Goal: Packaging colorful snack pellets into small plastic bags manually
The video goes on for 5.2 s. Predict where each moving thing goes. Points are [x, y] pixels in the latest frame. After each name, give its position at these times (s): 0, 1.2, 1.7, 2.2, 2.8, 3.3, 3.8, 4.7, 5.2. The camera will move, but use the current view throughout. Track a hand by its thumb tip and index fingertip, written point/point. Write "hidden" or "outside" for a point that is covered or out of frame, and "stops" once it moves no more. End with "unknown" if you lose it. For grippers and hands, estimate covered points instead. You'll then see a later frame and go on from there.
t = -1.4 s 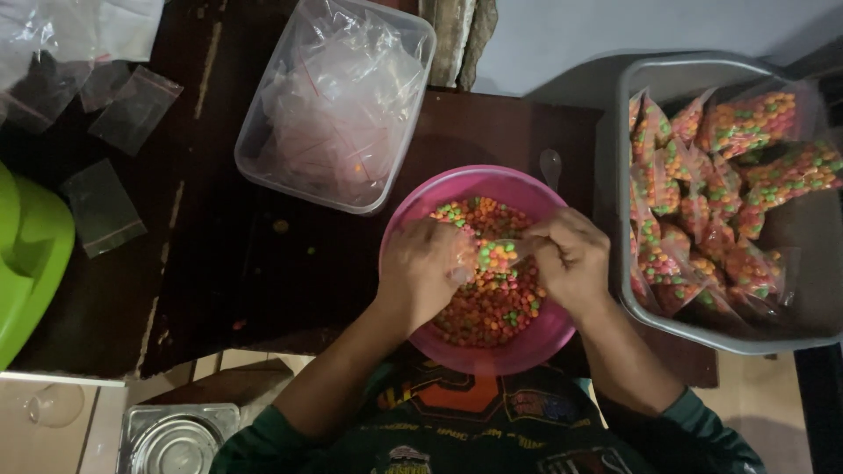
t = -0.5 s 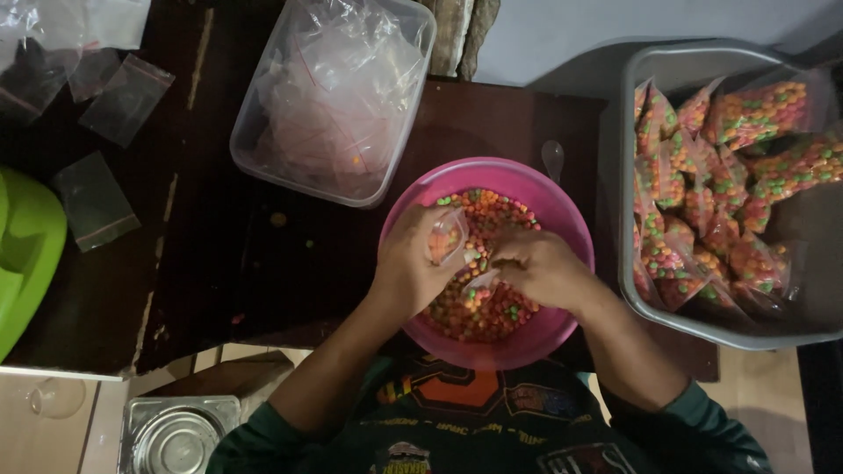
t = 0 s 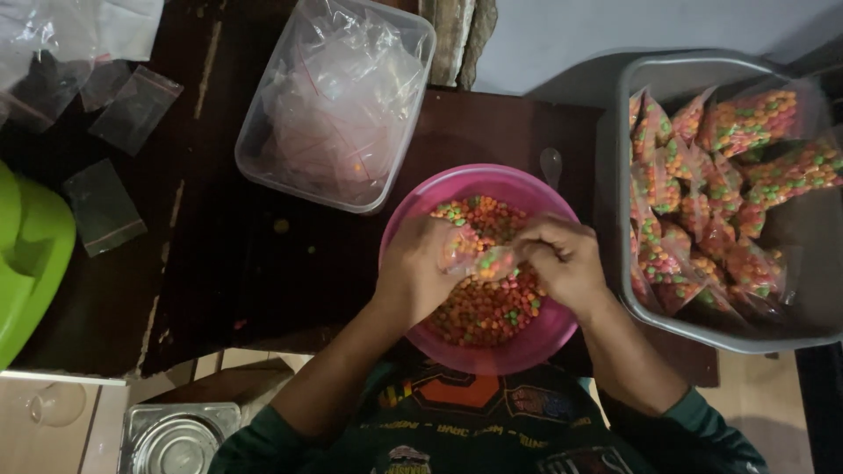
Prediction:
clear plastic spoon: [497, 262] [491, 293] [498, 259] [498, 254] [481, 240] [494, 301] [509, 254] [506, 254] [504, 233]
right hand: [522, 243]/[512, 252] [505, 264]/[501, 276] [534, 233]/[520, 240] [537, 231]/[531, 238] [517, 239]/[498, 236] [502, 292]/[490, 282] [542, 244]/[530, 240] [548, 245]/[529, 246] [547, 245]/[522, 234]

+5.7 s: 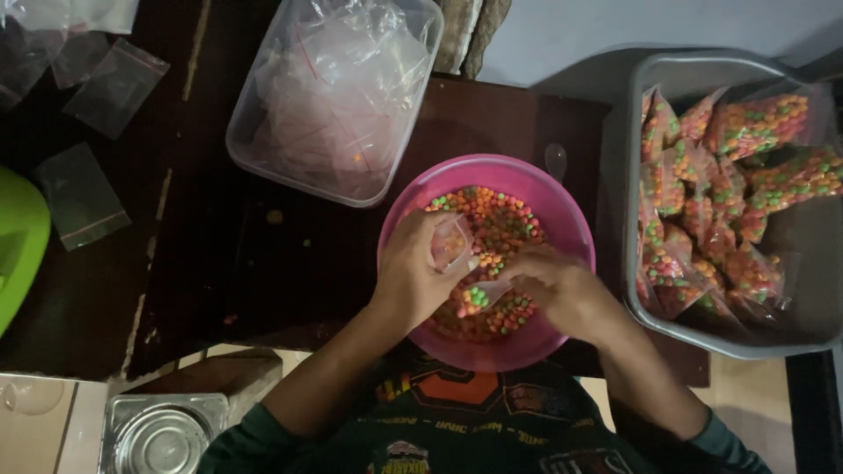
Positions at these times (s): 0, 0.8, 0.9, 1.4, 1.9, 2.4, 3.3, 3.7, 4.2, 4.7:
clear plastic spoon: [483, 295] [475, 250] [475, 255] [479, 276] [482, 297] [479, 255] [478, 292] [477, 305] [508, 250] [481, 250]
small zip bag of colorful pellets: [450, 244] [466, 263] [468, 266] [447, 239] [450, 242] [465, 259] [445, 240] [448, 244] [459, 247] [464, 258]
left hand: [478, 258]/[453, 217] [482, 283]/[474, 231] [486, 288]/[480, 230] [479, 259]/[451, 218] [481, 259]/[455, 220] [483, 267]/[468, 228] [472, 253]/[450, 217] [475, 256]/[456, 216] [478, 260]/[460, 224] [481, 268]/[466, 231]
right hand: [513, 278]/[496, 279] [493, 266]/[473, 267] [490, 259]/[479, 262] [510, 280]/[493, 270] [515, 276]/[500, 276] [516, 252]/[502, 257] [513, 288]/[497, 260] [505, 283]/[492, 286] [549, 240]/[532, 240] [534, 250]/[509, 245]

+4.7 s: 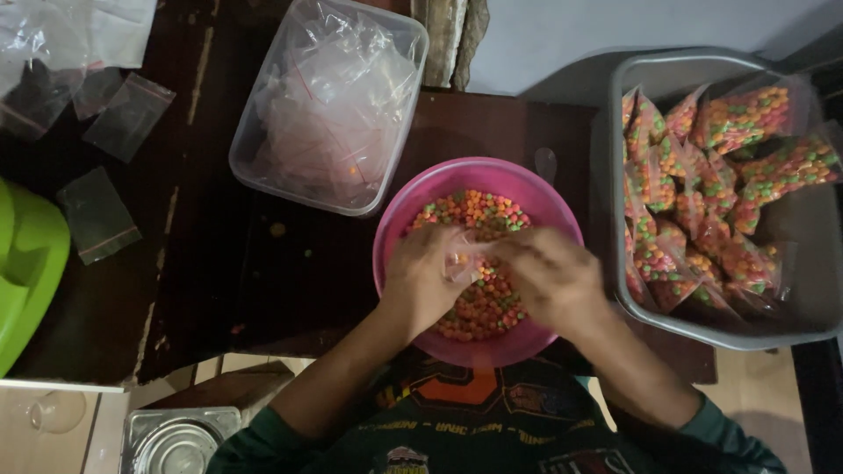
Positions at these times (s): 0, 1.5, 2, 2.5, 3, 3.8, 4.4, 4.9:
clear plastic spoon: [472, 250] [472, 254] [471, 256] [473, 276] [474, 292] [465, 251] [478, 299] [477, 298]
small zip bag of colorful pellets: [460, 261] [462, 261] [460, 264] [439, 244] [444, 246] [458, 259] [442, 245] [445, 245]
left hand: [477, 270]/[461, 234] [481, 271]/[462, 234] [480, 275]/[460, 242] [472, 256]/[455, 226] [472, 255]/[447, 220] [478, 263]/[460, 238] [473, 259]/[452, 226] [471, 259]/[450, 225]
right hand: [522, 248]/[499, 244] [516, 250]/[493, 254] [500, 265]/[478, 260] [506, 264]/[497, 266] [505, 270]/[497, 273] [505, 254]/[477, 244] [501, 295]/[496, 299] [509, 275]/[494, 275]

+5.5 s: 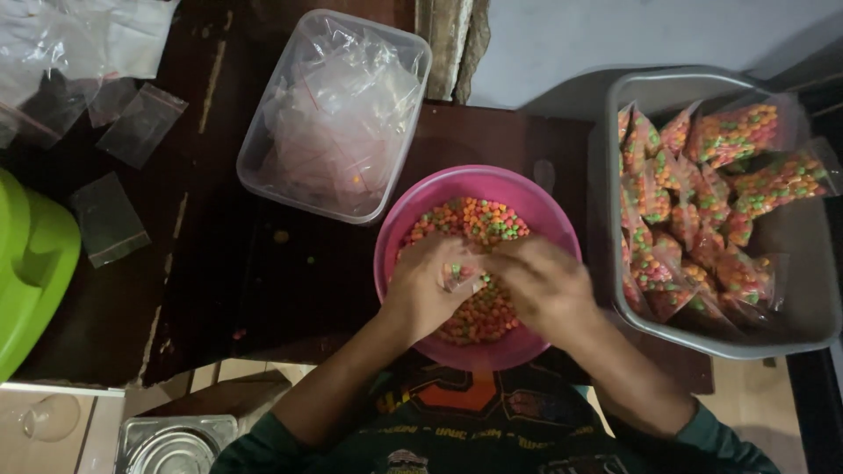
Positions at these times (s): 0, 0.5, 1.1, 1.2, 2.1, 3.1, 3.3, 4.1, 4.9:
clear plastic spoon: [468, 263] [475, 287] [477, 302] [484, 294] hidden [491, 272] [481, 261] [477, 272] [476, 313]
small zip bag of colorful pellets: [460, 274] [444, 256] [445, 256] [448, 259] [454, 259] [460, 266] [466, 270] [469, 279] [446, 246]
left hand: [484, 277]/[464, 239] [474, 270]/[453, 230] [472, 269]/[453, 232] [472, 269]/[454, 239] [474, 277]/[459, 242] [477, 279]/[463, 239] [481, 289]/[467, 250] [482, 293]/[481, 254] [467, 265]/[459, 222]
right hand: [508, 263]/[483, 260] [486, 295]/[480, 294] [502, 279]/[493, 281] [518, 272]/[506, 273] [498, 286]/[479, 272] [533, 254]/[519, 254] [528, 255]/[516, 264] [521, 270]/[502, 257] [492, 290]/[481, 288]

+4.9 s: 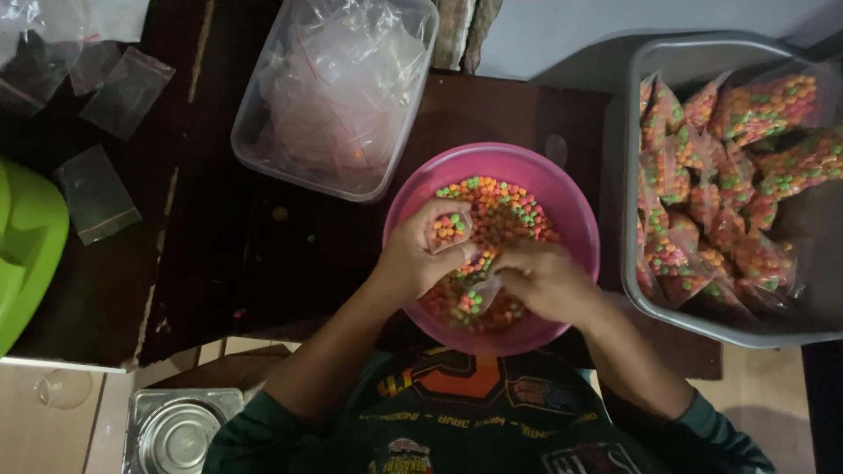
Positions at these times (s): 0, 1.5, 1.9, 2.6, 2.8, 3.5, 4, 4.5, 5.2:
clear plastic spoon: [479, 296] [496, 304] stops
small zip bag of colorful pellets: [449, 228] [476, 260] [487, 265] [487, 264] [483, 275] [482, 265] [481, 259] [488, 267] [483, 262]
left hand: [471, 247]/[463, 202] [494, 280]/[488, 233] [484, 255]/[484, 254] [496, 277]/[494, 259] [495, 268]/[479, 272] [484, 260]/[478, 263] [487, 266]/[481, 235] [493, 257]/[485, 248] [470, 250]/[461, 254]
right hand: [497, 273]/[485, 271] [489, 263]/[488, 255] [496, 256]/[495, 254] [502, 255]/[503, 250] [498, 255]/[501, 260] [495, 253]/[496, 252] [503, 253]/[504, 252] [501, 250]/[507, 251] [497, 255]/[502, 259]

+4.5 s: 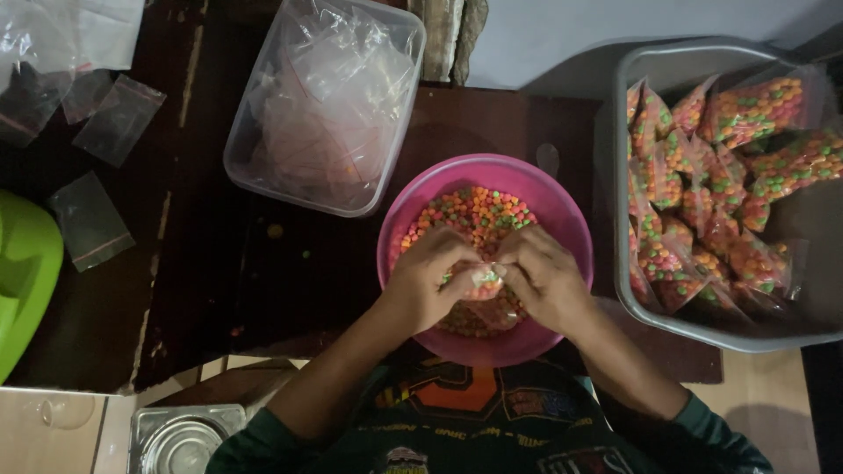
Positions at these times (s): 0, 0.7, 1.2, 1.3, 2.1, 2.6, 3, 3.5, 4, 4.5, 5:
small zip bag of colorful pellets: [481, 280] [477, 274] [486, 285] [485, 291] [757, 105] [748, 99] [650, 94] [645, 105] stops
left hand: [486, 269]/[479, 260] [464, 261]/[455, 266] [462, 271]/[460, 266] [459, 273]/[460, 263] [455, 253]/[454, 226] [466, 258]/[467, 235] [468, 260]/[468, 239] [448, 234]/[442, 215] [361, 185]/[349, 174] [363, 177]/[349, 159] [428, 224]/[426, 217]
right hand: [494, 262]/[500, 263] [491, 267]/[497, 270] [498, 269]/[500, 273] [490, 270]/[500, 272] [833, 80]/[813, 91] [815, 85]/[804, 102] [650, 94]/[649, 96] [640, 117]/[658, 104] [487, 278]/[484, 270] [490, 277]/[487, 274] [505, 269]/[498, 250]

